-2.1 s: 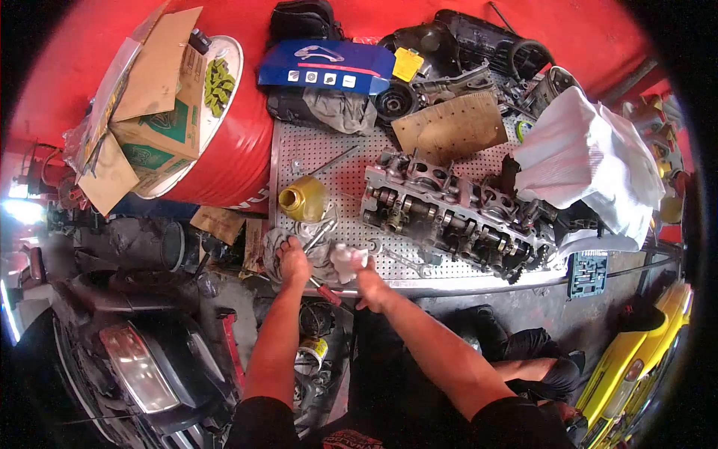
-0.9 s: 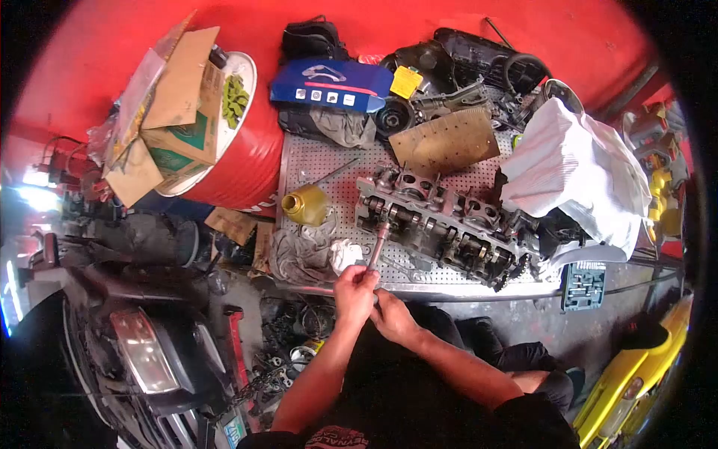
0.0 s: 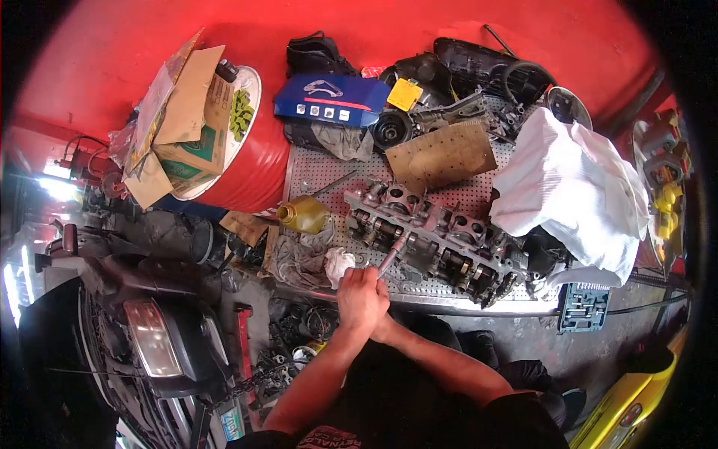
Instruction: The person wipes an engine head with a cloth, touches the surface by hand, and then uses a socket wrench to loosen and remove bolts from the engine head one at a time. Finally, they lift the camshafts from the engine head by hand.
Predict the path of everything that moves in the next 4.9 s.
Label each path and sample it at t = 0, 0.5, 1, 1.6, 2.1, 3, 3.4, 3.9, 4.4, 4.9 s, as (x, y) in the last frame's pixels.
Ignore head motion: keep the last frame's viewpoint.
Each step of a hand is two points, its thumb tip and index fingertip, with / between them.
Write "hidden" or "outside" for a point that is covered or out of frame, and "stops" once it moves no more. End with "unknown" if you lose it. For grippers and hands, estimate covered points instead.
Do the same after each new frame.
socket wrench with extension: (381, 271) (376, 291) (387, 295) (378, 295) (378, 279) (382, 286) (367, 293) (373, 290) stops
left hand: (380, 277)/(373, 275) (370, 274)/(370, 269) (388, 316)/(365, 278) (374, 322)/(358, 284) (379, 289)/(373, 274) (382, 287)/(377, 286) (374, 293)/(367, 288) stops
right hand: (351, 319)/(343, 309) (379, 319)/(386, 316) (383, 327)/(379, 306) (381, 323)/(371, 299) (358, 320)/(351, 312) (392, 335)/(407, 325) (378, 340)/(383, 326) (359, 331)/(356, 319) (361, 325)/(357, 311) (360, 323)/(356, 310)

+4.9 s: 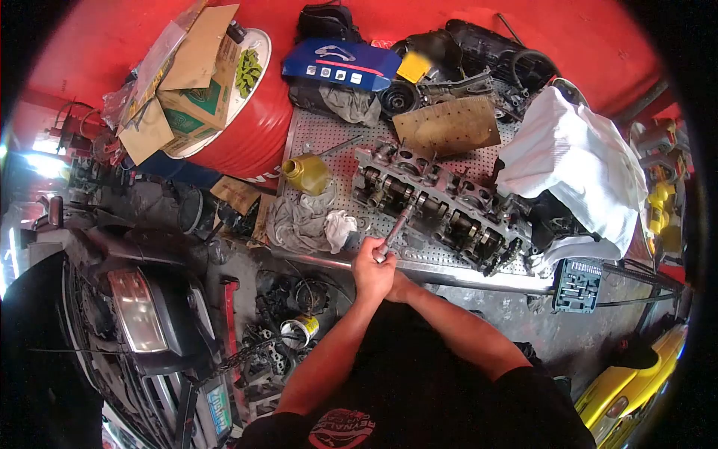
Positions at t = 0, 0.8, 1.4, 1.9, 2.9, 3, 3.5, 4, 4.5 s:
socket wrench with extension: (383, 248) (402, 257) (431, 260) (419, 258) (409, 266) (408, 266) (422, 275) (450, 277) (446, 280)
left hand: (388, 249)/(381, 241) (407, 262)/(399, 254) (436, 268)/(433, 257) (429, 260)/(420, 254) (416, 267)/(412, 258) (415, 267)/(410, 260) (421, 270)/(417, 271) (461, 280)/(455, 274) (453, 286)/(448, 280)
right hand: (365, 285)/(361, 272) (410, 306)/(413, 297) (402, 301)/(397, 289) (394, 295)/(396, 283) (395, 300)/(392, 296) (406, 303)/(403, 301) (435, 315)/(440, 306) (454, 316)/(451, 304) (439, 317)/(438, 316)

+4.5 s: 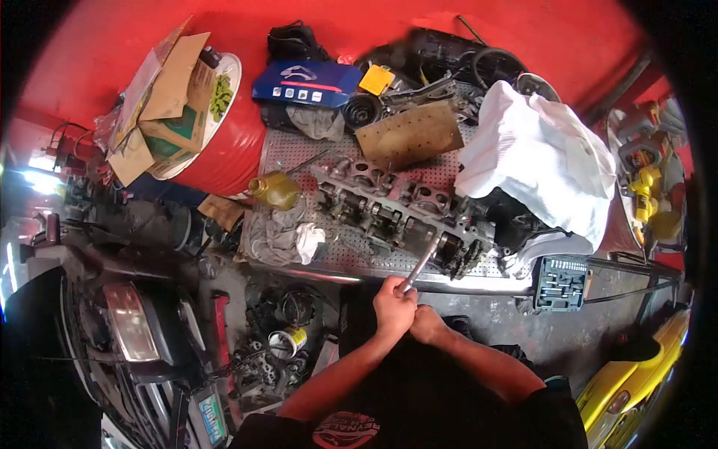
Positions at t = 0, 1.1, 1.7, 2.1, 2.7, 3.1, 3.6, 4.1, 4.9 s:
socket wrench with extension: (405, 285) (426, 270) (421, 286) (411, 291) (420, 281) (421, 294) (417, 281) (417, 287) (428, 301)
left hand: (410, 290)/(404, 284) (428, 284)/(424, 264) (421, 281)/(421, 273) (416, 291)/(413, 280) (422, 292)/(417, 281) (416, 287)/(419, 291) (419, 286)/(411, 272) (422, 285)/(419, 283) (430, 304)/(429, 298)
right hand: (401, 322)/(402, 321) (401, 310)/(397, 306) (439, 322)/(447, 323) (420, 329)/(422, 321) (406, 319)/(404, 312) (432, 327)/(436, 320) (387, 324)/(387, 317) (403, 327)/(405, 319) (431, 341)/(434, 329)

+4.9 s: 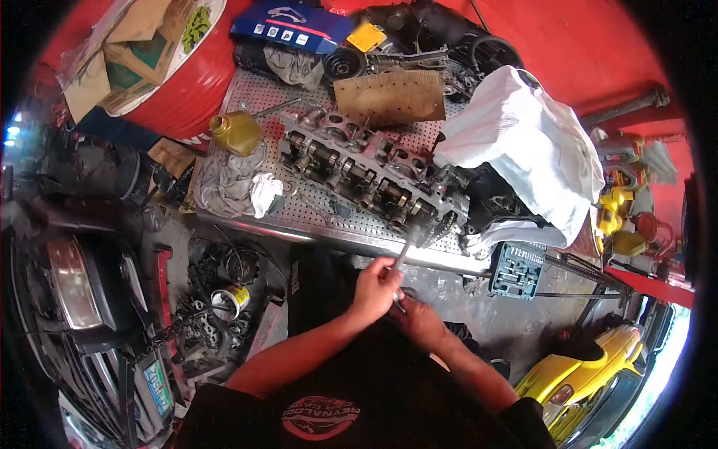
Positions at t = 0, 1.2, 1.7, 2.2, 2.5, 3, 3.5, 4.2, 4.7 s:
socket wrench with extension: (396, 269) (412, 265) (402, 268) (406, 257) (411, 274) (403, 270) (403, 271) (419, 271) (423, 248)
left hand: (399, 273)/(397, 266) (412, 281)/(409, 265) (408, 276)/(407, 260) (417, 260)/(414, 254) (417, 277)/(414, 267) (412, 274)/(408, 260) (412, 274)/(411, 264) (423, 274)/(421, 269) (423, 267)/(418, 249)
right hand: (395, 312)/(399, 300) (386, 300)/(385, 297) (366, 299)/(364, 296) (400, 296)/(404, 293) (410, 311)/(415, 305) (390, 311)/(382, 295) (406, 298)/(395, 295) (421, 311)/(428, 304) (384, 296)/(378, 282)

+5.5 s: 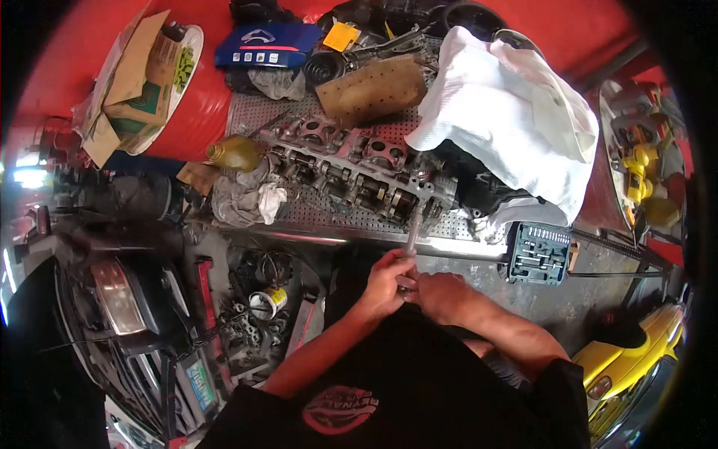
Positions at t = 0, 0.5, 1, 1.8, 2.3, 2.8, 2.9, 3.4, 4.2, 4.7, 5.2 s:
socket wrench with extension: (408, 258) (353, 247) (327, 226) (336, 194) (330, 233) (330, 231) (333, 234) (332, 223) (354, 219) (331, 237) (308, 227)
left hand: (409, 259)/(415, 255) (358, 250)/(354, 242) (337, 231)/(334, 219) (331, 224)/(334, 216) (331, 236)/(330, 230) (333, 231)/(334, 225) (335, 228)/(338, 229) (333, 231)/(328, 219) (354, 232)/(354, 244) (326, 240)/(328, 236) (310, 227)/(310, 225)
right hand: (407, 299)/(423, 289) (357, 287)/(360, 272) (348, 276)/(347, 263) (281, 241)/(287, 194) (330, 277)/(342, 266) (334, 272)/(339, 268) (349, 273)/(355, 269) (329, 278)/(341, 251) (327, 264)/(328, 259) (357, 279)/(361, 279) (341, 272)/(337, 262)

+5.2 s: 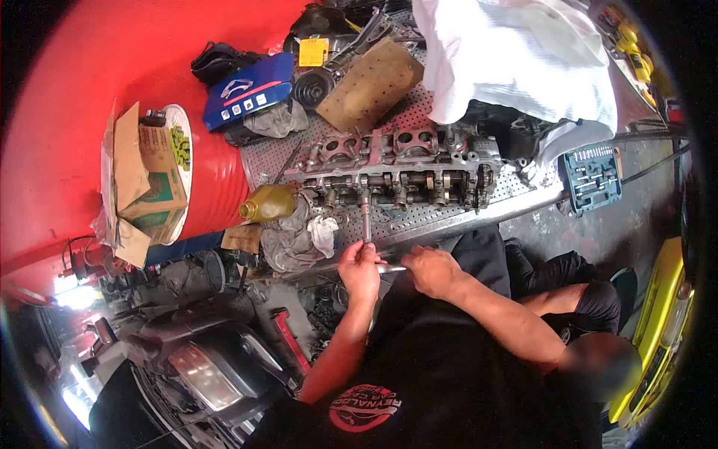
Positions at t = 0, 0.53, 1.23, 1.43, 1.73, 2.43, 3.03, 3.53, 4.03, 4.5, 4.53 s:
socket wrench with extension: (368, 245) (356, 235) (357, 228) (348, 224) (330, 234) (309, 225) (314, 229) (314, 230) (319, 232) stops
left hand: (370, 244)/(370, 242) (360, 236)/(361, 235) (359, 231)/(354, 230) (350, 229)/(348, 229) (332, 235)/(333, 234) (306, 225)/(308, 225) (319, 232)/(312, 231) (320, 233)/(321, 231) stops
right hand: (419, 275)/(411, 267) (377, 278)/(389, 271) (384, 271)/(381, 264) (370, 278)/(370, 266) (370, 267)/(366, 258) (339, 265)/(341, 253) (338, 261)/(339, 249) (332, 261)/(332, 248) (347, 266)/(348, 256) stops

